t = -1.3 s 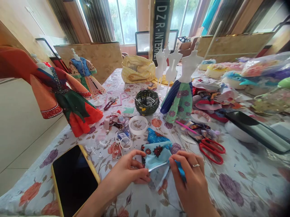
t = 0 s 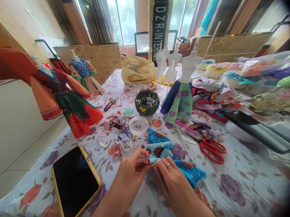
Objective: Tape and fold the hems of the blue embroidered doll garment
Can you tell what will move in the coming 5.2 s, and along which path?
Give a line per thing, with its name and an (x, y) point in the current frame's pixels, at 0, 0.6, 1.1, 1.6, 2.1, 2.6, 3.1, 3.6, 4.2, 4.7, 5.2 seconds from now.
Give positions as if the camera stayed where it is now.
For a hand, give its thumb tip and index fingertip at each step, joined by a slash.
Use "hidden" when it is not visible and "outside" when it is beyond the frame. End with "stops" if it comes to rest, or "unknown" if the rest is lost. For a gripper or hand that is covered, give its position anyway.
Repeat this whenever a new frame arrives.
left hand: (151, 165)/(151, 160) (150, 165)/(155, 164) (150, 166)/(155, 164) (153, 168)/(153, 162) (153, 167)/(153, 161) (153, 169)/(154, 161) (152, 169)/(154, 161) (154, 171)/(156, 164) (154, 172)/(154, 162) (154, 171)/(157, 164) (154, 171)/(154, 162)
right hand: (157, 168)/(154, 177) (164, 172)/(153, 173) (168, 176)/(153, 175) (164, 172)/(160, 182) (162, 168)/(156, 179) (161, 168)/(156, 177) (163, 171)/(156, 180) (165, 176)/(152, 177) (167, 173)/(156, 180) (168, 180)/(153, 179) (166, 174)/(157, 184)

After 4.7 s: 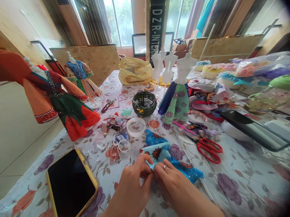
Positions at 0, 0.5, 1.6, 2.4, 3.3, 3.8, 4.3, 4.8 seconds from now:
blue embroidered doll garment: (157, 154) (157, 154) (157, 155) (156, 157) (154, 158) stops
white tape backing strip: hidden hidden (169, 161) (178, 143) (148, 108) (148, 124) (144, 108) (141, 93)
left hand: (151, 173)/(154, 166) (152, 173)/(152, 164) (150, 171)/(147, 165) (148, 174)/(147, 167) (146, 173)/(148, 169) (145, 173)/(148, 170) (145, 173)/(148, 169) (145, 176)/(148, 169)
right hand: (166, 181)/(151, 181) (164, 175)/(155, 186) (184, 158)/(180, 167) (191, 146)/(189, 155) (146, 102)/(147, 97) (150, 119)/(149, 115) (149, 118)/(149, 113) (142, 100)/(142, 95)

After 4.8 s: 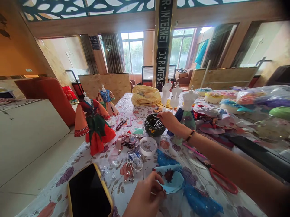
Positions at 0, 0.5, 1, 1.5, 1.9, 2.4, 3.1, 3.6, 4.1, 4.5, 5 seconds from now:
blue embroidered doll garment: (169, 178) (170, 178) (170, 178) (176, 175) (183, 170) (187, 164) (189, 172) (189, 173) (187, 174) stops
left hand: (162, 196)/(165, 189) (159, 193)/(164, 188) (164, 183)/(160, 184) (172, 181)/(167, 174) (178, 170)/(176, 162) (179, 159)/(182, 154) (189, 184)/(180, 170) (187, 185)/(180, 170) (184, 191)/(175, 170) (175, 199)/(177, 168) (177, 199)/(176, 164)
right hand: (155, 121)/(155, 116) (167, 134)/(164, 136) (180, 175)/(190, 184) (189, 176)/(195, 180) (197, 174)/(195, 173) (199, 170)/(197, 168) (202, 209)/(206, 212) (207, 200)/(211, 206) outside outside outside

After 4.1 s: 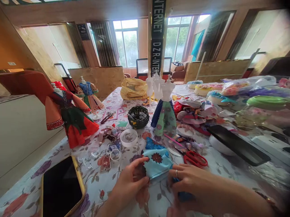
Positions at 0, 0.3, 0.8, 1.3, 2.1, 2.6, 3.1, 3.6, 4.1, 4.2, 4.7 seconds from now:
blue embroidered doll garment: (158, 163) (157, 162) (158, 161) (155, 156) (151, 161) (151, 161) (151, 161) (152, 164) stops
left hand: (151, 179)/(149, 160) (144, 185)/(151, 158) (146, 185)/(150, 154) (139, 170)/(152, 143) (140, 182)/(145, 157) (143, 176)/(146, 157) (144, 175)/(146, 159) (142, 173)/(144, 165) (140, 191)/(140, 192) (142, 190)/(143, 192) (150, 181)/(149, 195)
right hand: (181, 213)/(179, 205) (184, 202)/(185, 203) (184, 204)/(180, 207) unknown

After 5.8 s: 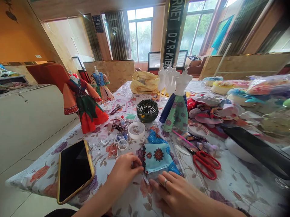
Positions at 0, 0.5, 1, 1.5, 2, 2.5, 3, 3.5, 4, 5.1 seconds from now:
left hand: (142, 167)/(143, 168) (140, 155)/(144, 158) (143, 163)/(146, 157) (144, 164)/(148, 159) (145, 164)/(148, 161) (144, 164)/(146, 162) (143, 164)/(145, 157) (143, 164)/(147, 157) (144, 163)/(147, 157) (150, 167)/(152, 155)
right hand: (153, 201)/(151, 183) (148, 201)/(147, 179) (166, 183)/(169, 189) (170, 180)/(168, 185) (168, 163)/(165, 166) (167, 170)/(163, 165) (168, 171)/(163, 165) (169, 171)/(163, 165) (169, 171)/(163, 166) (167, 165)/(163, 168)

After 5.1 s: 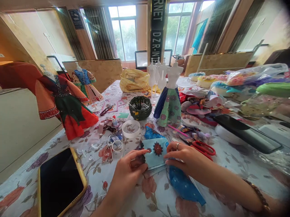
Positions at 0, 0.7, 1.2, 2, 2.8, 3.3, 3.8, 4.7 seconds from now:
left hand: (150, 165)/(151, 152) (149, 164)/(149, 151) (149, 165)/(151, 159) (146, 175)/(148, 172) (145, 173)/(150, 178) (144, 173)/(150, 179) (142, 176)/(153, 181) (147, 187)/(158, 186)
right hand: (167, 160)/(164, 164) (169, 164)/(167, 168) stops

